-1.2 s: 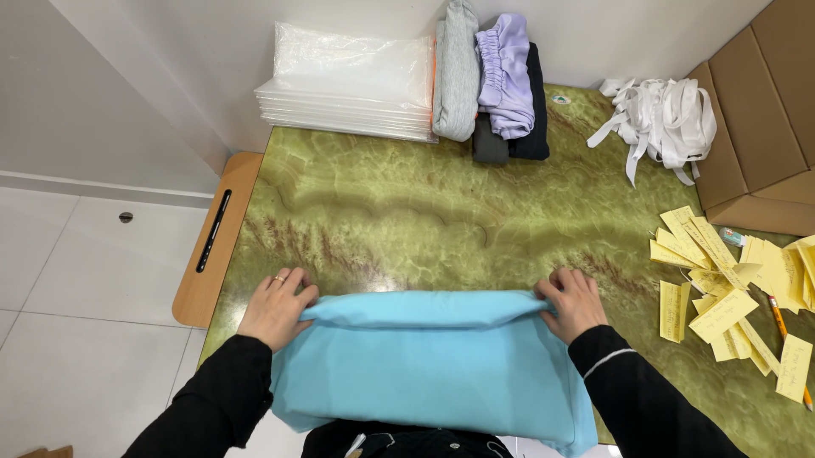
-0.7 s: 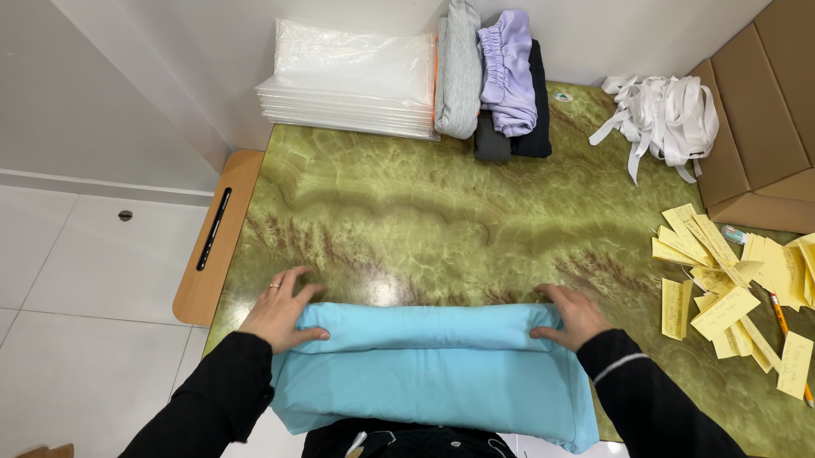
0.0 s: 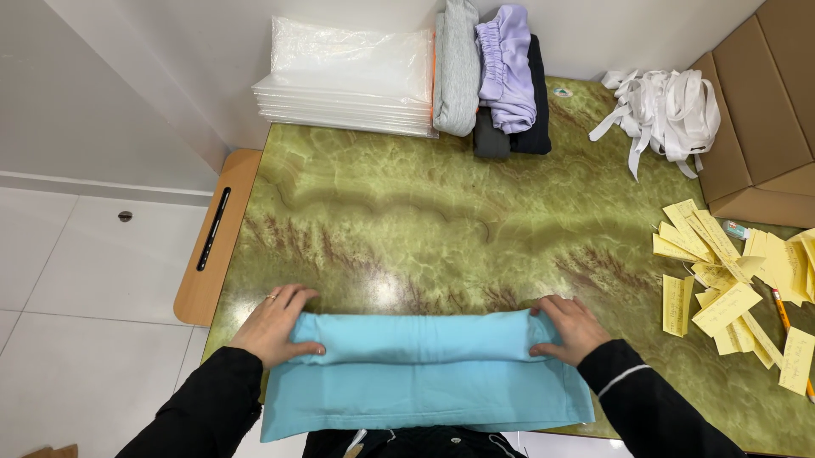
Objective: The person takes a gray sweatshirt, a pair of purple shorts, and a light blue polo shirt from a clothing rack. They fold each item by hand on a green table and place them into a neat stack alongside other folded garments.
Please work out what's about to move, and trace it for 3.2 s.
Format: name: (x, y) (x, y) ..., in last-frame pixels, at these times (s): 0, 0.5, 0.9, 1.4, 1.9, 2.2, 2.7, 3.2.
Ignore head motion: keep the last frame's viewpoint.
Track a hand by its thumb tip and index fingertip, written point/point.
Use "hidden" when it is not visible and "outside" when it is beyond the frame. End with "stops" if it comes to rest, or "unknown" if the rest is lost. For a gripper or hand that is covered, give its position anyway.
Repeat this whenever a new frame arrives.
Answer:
light blue polo shirt: (427, 369) (430, 323) (421, 328) (408, 336) (504, 308) (514, 313) (530, 260) (484, 32)
left hand: (321, 350)/(317, 299) (316, 353)/(315, 323) (333, 357)/(317, 313) (333, 334)/(334, 311) (545, 317)/(550, 302) (497, 337)/(508, 299) (522, 298)/(520, 260) (493, 70)/(484, 31)
right hand: (527, 350)/(534, 315) (549, 323)/(533, 297) (522, 330)/(521, 285) (427, 326)/(422, 314) (508, 335)/(497, 335) (554, 326)/(533, 329) (530, 250)/(515, 268) (472, 24)/(481, 44)

